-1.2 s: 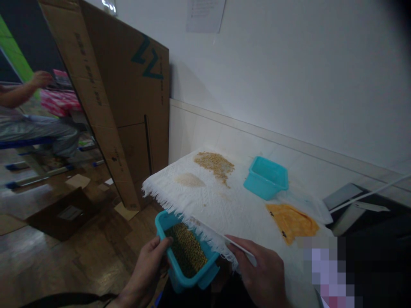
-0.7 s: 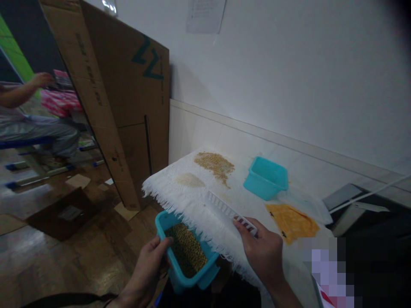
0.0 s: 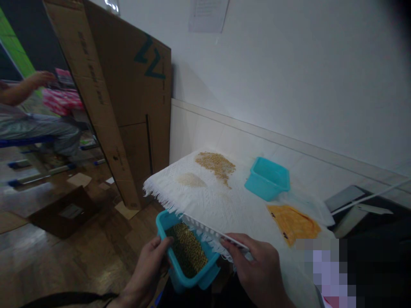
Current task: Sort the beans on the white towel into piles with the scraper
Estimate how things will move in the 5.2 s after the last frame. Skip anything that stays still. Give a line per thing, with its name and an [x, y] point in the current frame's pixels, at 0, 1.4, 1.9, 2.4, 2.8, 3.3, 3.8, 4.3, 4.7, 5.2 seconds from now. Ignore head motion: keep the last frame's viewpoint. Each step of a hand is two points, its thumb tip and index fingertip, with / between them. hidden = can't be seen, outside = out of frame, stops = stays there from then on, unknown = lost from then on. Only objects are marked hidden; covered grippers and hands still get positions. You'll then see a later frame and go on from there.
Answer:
white slotted plastic scraper: [215, 236] [245, 189] [244, 188] [240, 182] [234, 180] [222, 181] [242, 194] [211, 180] [202, 172] [201, 189]
right hand: [228, 236]/[222, 237] [254, 190]/[254, 194] [252, 190]/[253, 195] [247, 184]/[248, 189] [240, 182]/[240, 186] [231, 184]/[229, 184] [245, 202]/[243, 201] [215, 194]/[211, 194] [206, 177]/[204, 180] [209, 185]/[211, 185]

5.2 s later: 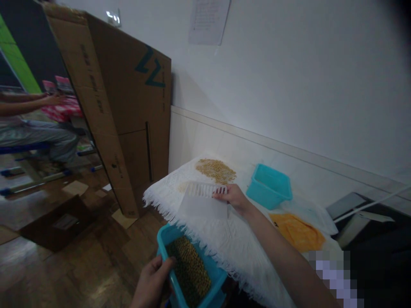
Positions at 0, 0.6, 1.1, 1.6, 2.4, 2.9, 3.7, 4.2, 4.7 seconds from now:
teal plastic tub of green and yellow beans: [191, 265] [191, 262] [190, 262] [192, 268] [195, 272] stops
white slotted plastic scraper: [204, 200] [209, 172] [205, 179] [220, 178] [243, 168] [234, 178] [229, 179] [215, 173] [233, 183]
pile of yellow soybeans: [216, 170] [216, 170] [216, 170] [216, 170] [216, 170] [221, 167] [220, 167] [206, 159] [215, 163]
right hand: [213, 196]/[214, 195] [213, 169]/[214, 170] [213, 186]/[210, 183] [227, 178]/[231, 177] [248, 174]/[246, 169] [243, 184]/[239, 179] [239, 183]/[234, 178] [223, 172]/[221, 169] [236, 180]/[238, 178]

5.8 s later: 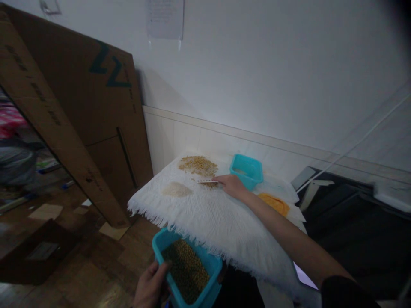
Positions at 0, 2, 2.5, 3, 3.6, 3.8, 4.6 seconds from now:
white slotted plastic scraper: [207, 181] [212, 193] [232, 184] [216, 186] [212, 192] [210, 198] [211, 203]
right hand: [223, 184]/[212, 180] [218, 191]/[216, 188] [236, 183]/[233, 174] [228, 197]/[221, 186] [224, 195]/[214, 191] [227, 202]/[215, 198] [228, 206]/[216, 202]

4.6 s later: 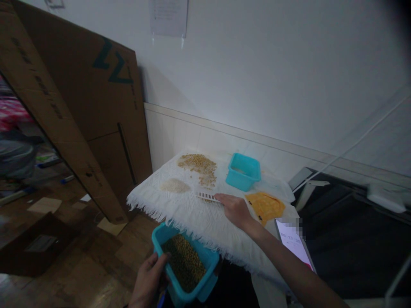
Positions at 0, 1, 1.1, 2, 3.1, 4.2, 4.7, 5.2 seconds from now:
white slotted plastic scraper: [209, 199] [233, 207] [235, 208] [235, 222] [231, 232] [231, 219] [232, 221] [220, 228]
right hand: [225, 202]/[213, 198] [241, 214]/[240, 211] [240, 214]/[239, 212] [241, 229]/[235, 225] [237, 235]/[232, 234] [234, 224]/[231, 220] [236, 226]/[233, 222] [226, 236]/[219, 233]

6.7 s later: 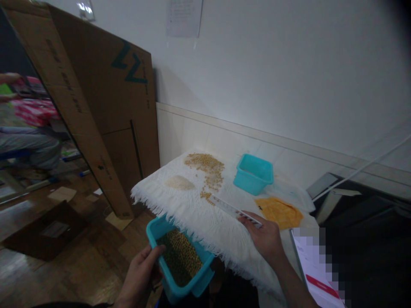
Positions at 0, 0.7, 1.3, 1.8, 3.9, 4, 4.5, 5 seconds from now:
white slotted plastic scraper: [234, 213] [232, 218] [220, 234] [230, 209] [227, 219] [233, 210] [228, 214] [227, 219]
right hand: [241, 215]/[238, 213] [236, 221]/[233, 217] [224, 237]/[219, 232] [235, 214]/[232, 210] [231, 225]/[226, 220] [237, 214]/[235, 211] [233, 217]/[231, 214] [229, 223]/[227, 219]

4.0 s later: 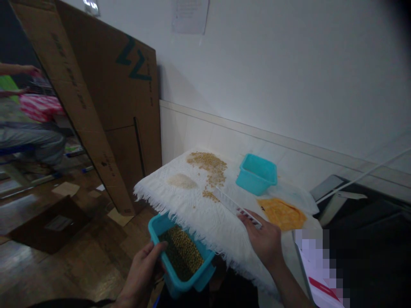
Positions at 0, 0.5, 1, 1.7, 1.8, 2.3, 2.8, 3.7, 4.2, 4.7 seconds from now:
white slotted plastic scraper: [236, 210] [232, 213] [231, 218] [217, 221] [210, 219] [224, 204] [224, 205] [225, 204] [221, 197] [217, 217]
right hand: [240, 214]/[238, 211] [236, 217]/[234, 214] [233, 222]/[230, 219] [222, 225]/[219, 220] [214, 228]/[211, 223] [229, 207]/[226, 206] [228, 207]/[226, 204] [228, 208]/[225, 207] [224, 201]/[223, 199] [221, 221]/[217, 217]

